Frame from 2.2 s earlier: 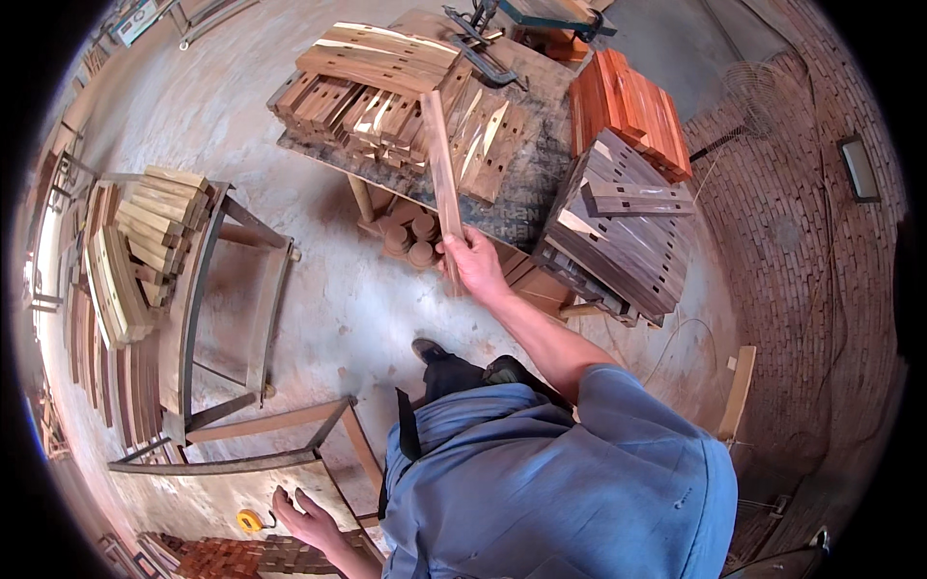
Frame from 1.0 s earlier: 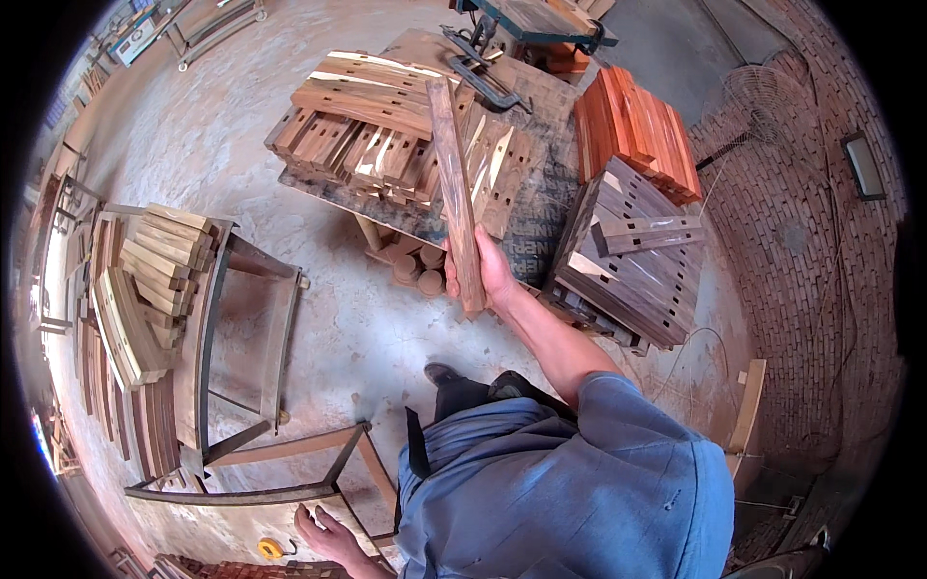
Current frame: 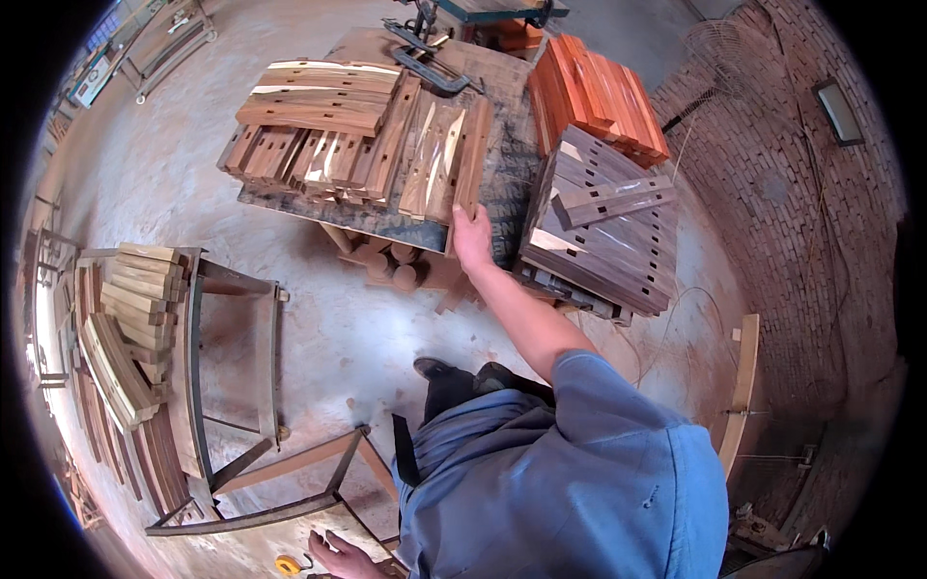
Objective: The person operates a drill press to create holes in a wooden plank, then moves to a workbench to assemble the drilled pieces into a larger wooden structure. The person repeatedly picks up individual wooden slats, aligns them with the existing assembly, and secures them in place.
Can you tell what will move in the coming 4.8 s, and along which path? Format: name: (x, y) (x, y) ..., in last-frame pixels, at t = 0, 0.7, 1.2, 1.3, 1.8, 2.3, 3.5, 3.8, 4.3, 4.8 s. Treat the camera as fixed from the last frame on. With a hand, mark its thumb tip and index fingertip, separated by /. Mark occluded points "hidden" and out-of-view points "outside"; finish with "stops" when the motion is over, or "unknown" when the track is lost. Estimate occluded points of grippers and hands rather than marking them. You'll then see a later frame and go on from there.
brown mortised wooden slat: (472, 155) (487, 158) (520, 156) stops
dark brown mortised wooden slat: hidden hidden hidden hidden hidden hidden outside outside outside (346, 541)
left hand: (324, 535)/(311, 533) (335, 546)/(321, 546) (336, 540)/(323, 540) (337, 539)/(323, 539) (341, 541)/(328, 540) (371, 560)/(358, 562) outside outside outside outside
right hand: (458, 206)/(465, 210) (473, 191)/(489, 193) (456, 246)/(467, 223) (452, 247)/(463, 222) (431, 242)/(443, 216) (401, 246)/(404, 220) (445, 352)/(447, 341) (439, 373)/(442, 363) (387, 547)/(345, 546) (384, 544)/(391, 543)

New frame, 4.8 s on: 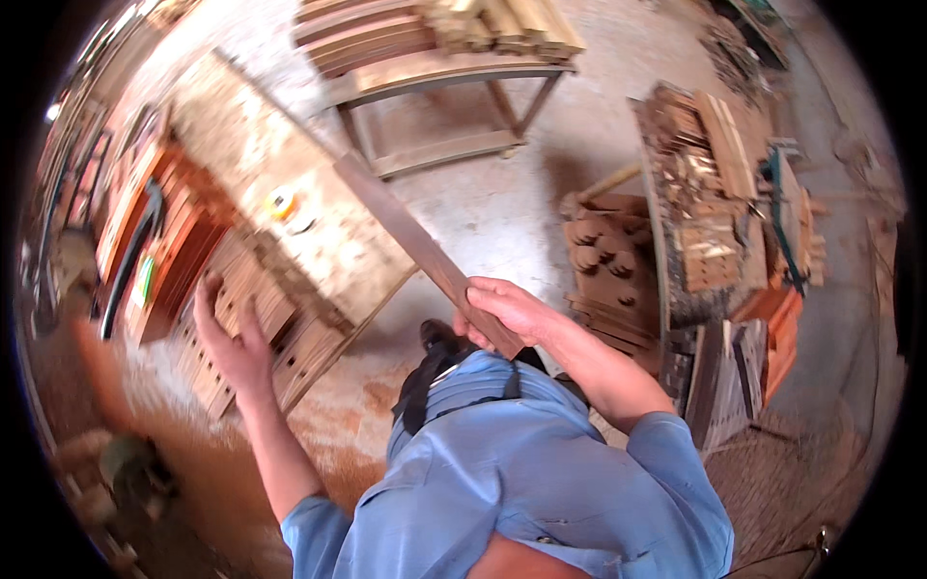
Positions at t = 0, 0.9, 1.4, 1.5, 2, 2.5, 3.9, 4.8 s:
dark brown mortised wooden slat: (423, 250) (705, 140) (704, 138) (705, 137) (707, 143) (708, 144) (719, 141) (749, 146)
left hand: (249, 297)/(212, 276) (402, 224)/(389, 195) (436, 204)/(424, 177) (436, 205)/(425, 178) (453, 210)/(433, 188) (444, 226)/(426, 203) (447, 247)/(422, 229) (439, 255)/(415, 233)
right hand: (469, 289)/(459, 300) (707, 170)/(716, 176) (707, 169)/(717, 171) (710, 172)/(718, 173) (713, 192)/(718, 185) (709, 184)/(726, 185) (709, 174)/(719, 158) (743, 175)/(747, 176)

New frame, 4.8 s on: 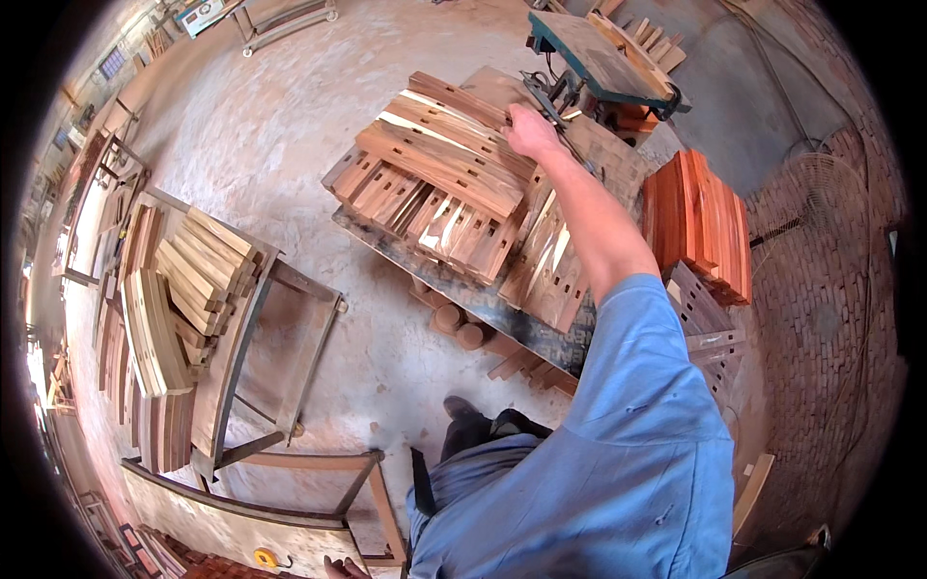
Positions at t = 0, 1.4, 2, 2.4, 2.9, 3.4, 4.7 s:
light brown mortised wooden slat: hidden outside outside outside outside (331, 401) (452, 137)
left hand: (348, 559)/(327, 555) outside outside outside outside outside (316, 536)/(293, 534)
right hand: (505, 128)/(511, 118) (384, 267)/(378, 256) (407, 419)/(407, 407) (367, 482)/(355, 468) outside/(327, 578) (366, 417)/(366, 446) (501, 176)/(516, 163)

